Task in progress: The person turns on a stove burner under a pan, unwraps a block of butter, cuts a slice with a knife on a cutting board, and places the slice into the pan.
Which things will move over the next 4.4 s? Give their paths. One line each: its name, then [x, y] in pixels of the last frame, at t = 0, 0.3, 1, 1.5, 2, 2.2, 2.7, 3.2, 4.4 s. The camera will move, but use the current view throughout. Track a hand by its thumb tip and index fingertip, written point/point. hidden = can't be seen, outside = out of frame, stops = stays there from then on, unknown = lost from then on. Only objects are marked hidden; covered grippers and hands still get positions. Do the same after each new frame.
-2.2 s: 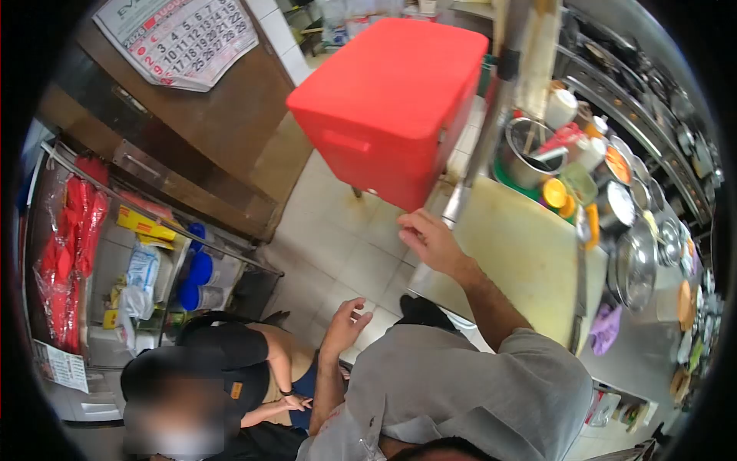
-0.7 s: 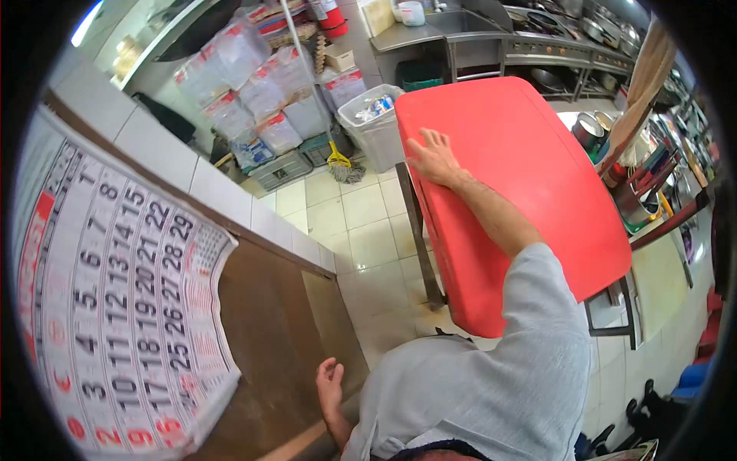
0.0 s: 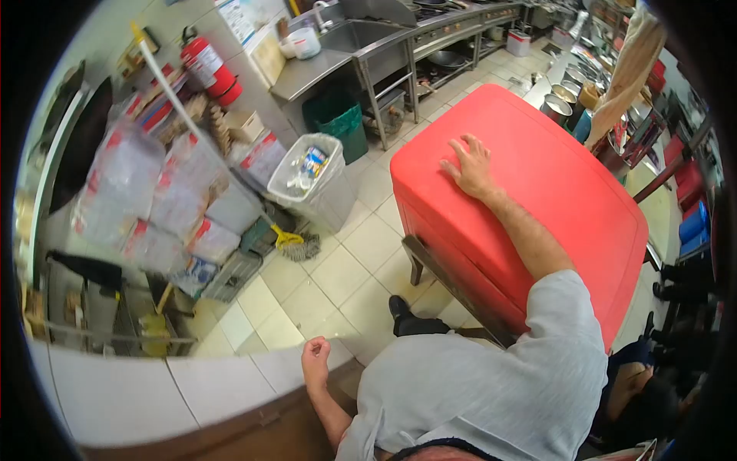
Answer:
left hand: [327, 343]/[325, 342] [314, 256]/[313, 255] [336, 117]/[334, 120] [402, 77]/[401, 79] [436, 50]/[436, 53] [450, 38]/[450, 40] [479, 32]/[479, 32] [515, 33]/[516, 34] [573, 46]/[574, 47]
right hand: [445, 164]/[452, 141] [441, 108]/[452, 94] [471, 89]/[486, 83] [494, 61]/[504, 57] [475, 55]/[480, 56] [473, 75]/[477, 80] [516, 64]/[519, 67] [545, 43]/[547, 44] [598, 48]/[598, 50]

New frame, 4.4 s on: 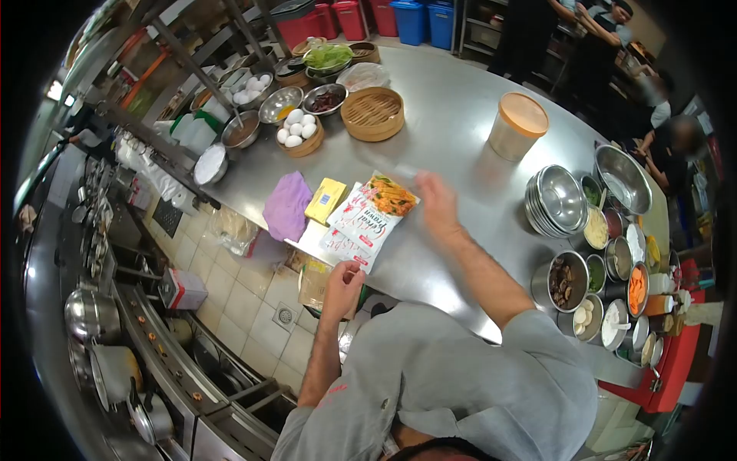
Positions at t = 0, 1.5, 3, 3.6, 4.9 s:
red-handled scissors: hidden hidden hidden [563, 272] [319, 310]
silver-backed cereal prawn mix packet: [375, 211] [434, 261] [464, 262] [426, 238] [426, 238]
left hand: [363, 274]/[359, 267] [431, 247]/[426, 244] [476, 250]/[473, 248] [416, 215]/[405, 202] [308, 403]/[299, 402]
right hand: [419, 184]/[417, 181] [465, 277]/[475, 261] [697, 256]/[699, 260] [599, 263]/[589, 268] [302, 318]/[294, 322]

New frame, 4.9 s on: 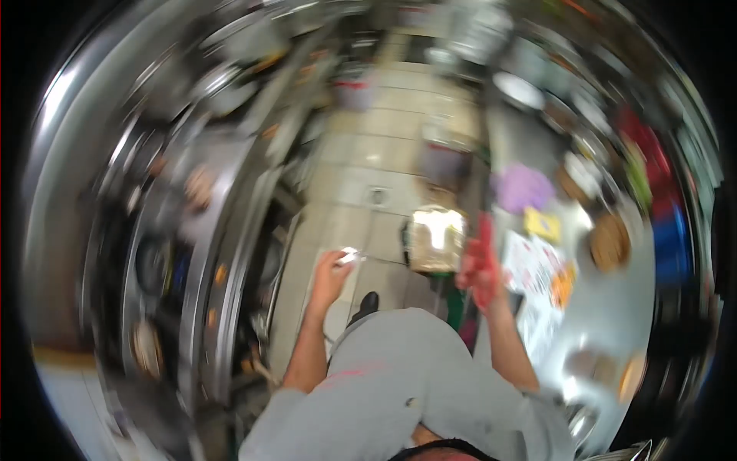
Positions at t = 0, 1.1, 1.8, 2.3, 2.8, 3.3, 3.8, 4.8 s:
gold-wrapped butter block: [541, 225] [541, 225] [569, 215] [456, 456] outside outside outside outside
red-handled scissors: [483, 263] [543, 380] [533, 389] [533, 389] [533, 389] [533, 389] [533, 389] hidden
left hand: [351, 265]/[347, 254] [544, 232]/[551, 213] [556, 224]/[572, 201] [455, 459]/[470, 454] outside outside outside outside
right hand: [491, 255]/[473, 243] [527, 393]/[540, 393] [518, 344]/[539, 343] outside outside outside outside outside

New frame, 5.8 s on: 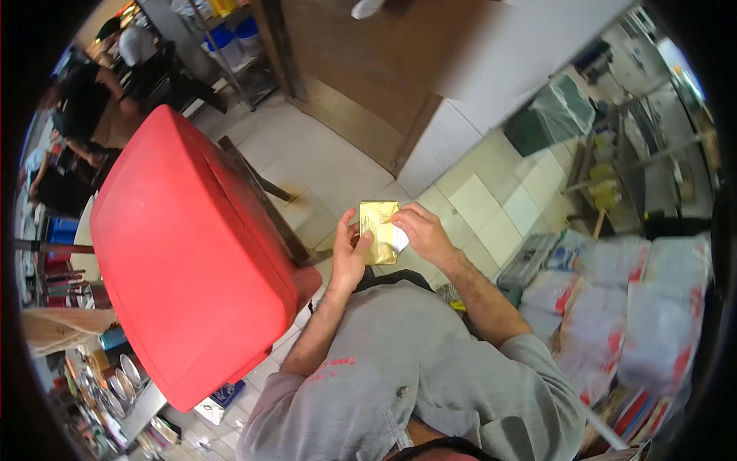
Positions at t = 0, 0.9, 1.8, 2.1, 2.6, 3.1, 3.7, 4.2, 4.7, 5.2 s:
gold-wrapped butter block: [380, 232] [286, 125] [181, 109] [174, 98] [149, 103] [110, 125] [102, 148] [83, 165] [61, 187] [63, 224]
left hand: [369, 235]/[353, 210] [278, 127]/[262, 127] [170, 122]/[168, 126] [166, 110]/[162, 113] [142, 116]/[139, 117] [107, 136]/[105, 137] [104, 163]/[104, 163] [87, 173]/[89, 175] [65, 193]/[65, 195] [63, 221]/[65, 237]
right hand: [396, 223]/[395, 219] [272, 113]/[257, 115] [169, 111]/[159, 130] [162, 102]/[152, 120] [139, 105]/[131, 121] [101, 125]/[96, 138] [98, 150]/[91, 165] [83, 168]/[77, 176] [58, 192]/[57, 194] [61, 247]/[59, 257]

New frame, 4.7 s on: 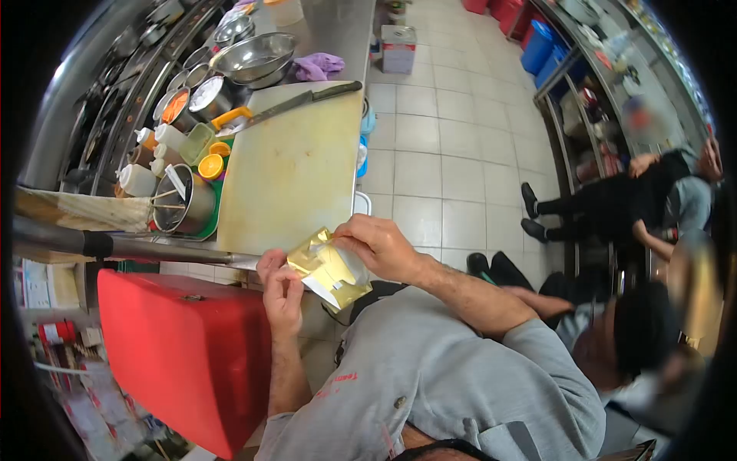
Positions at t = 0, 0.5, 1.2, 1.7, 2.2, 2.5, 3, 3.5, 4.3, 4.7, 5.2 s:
gold-wrapped butter block: [329, 271] [315, 185] [342, 251] [345, 235] [321, 220] [312, 199] [302, 173] [292, 150] stops
large black-handled knife: [294, 103] [294, 103] [334, 182] [309, 122] [318, 146] [309, 135] [314, 87] [353, 73] [404, 47] [345, 65] [297, 107]
crumpled purple cloth: [317, 66] [317, 66] [317, 66] [317, 66] [317, 66] [317, 66] [317, 66] [323, 45] [329, 61] stops
left hand: [300, 278]/[297, 276] [314, 190]/[278, 185] [346, 249]/[310, 275] [349, 234]/[309, 254] [325, 219]/[291, 233] [315, 197]/[282, 209] [293, 126]/[265, 118] [335, 46]/[320, 40] [339, 66]/[321, 59] [343, 93]/[318, 90] [291, 158]/[269, 170]
right hand: [338, 244]/[335, 237] [328, 119]/[320, 100] [385, 158]/[366, 155] [359, 124]/[346, 117] [377, 139]/[361, 134] [359, 136]/[344, 129] [361, 90]/[350, 84] [367, 72]/[355, 69] [442, 50]/[431, 43] [391, 58]/[378, 52] [341, 82]/[326, 81]

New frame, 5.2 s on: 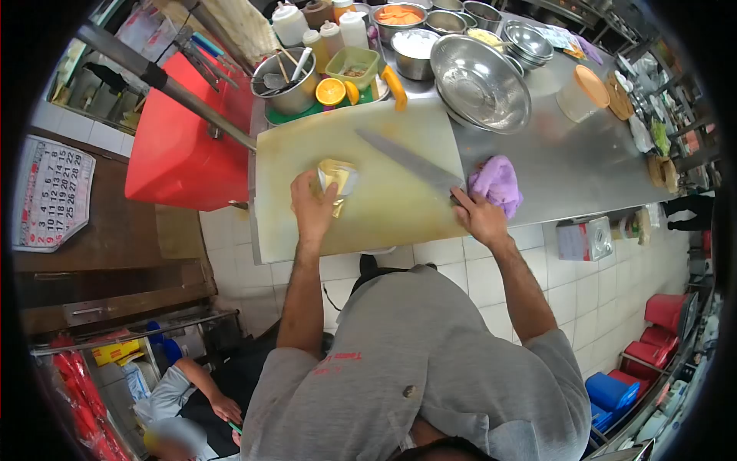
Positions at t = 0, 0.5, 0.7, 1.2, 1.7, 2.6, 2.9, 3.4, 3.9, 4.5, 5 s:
gold-wrapped butter block: [336, 184] [331, 188] [335, 187] [340, 186] [342, 185] [341, 186] [343, 184] [342, 186] [345, 189] stops
left hand: [331, 188]/[309, 170] [319, 174]/[324, 163] [325, 177]/[328, 164] [328, 174]/[332, 163] [331, 168]/[332, 165] [335, 164]/[340, 162] [336, 169]/[337, 165] [338, 170]/[342, 165] [342, 168]/[341, 162] [347, 159]/[346, 155] [349, 158]/[347, 161]
right hand: [458, 210]/[457, 191] [344, 170]/[343, 162] [355, 166]/[356, 161] [363, 166]/[361, 158] [364, 169]/[359, 166] [367, 175]/[358, 172] [371, 167]/[370, 166] [361, 171]/[361, 168] [364, 170]/[365, 167] [368, 169]/[368, 166] [373, 177]/[371, 173]

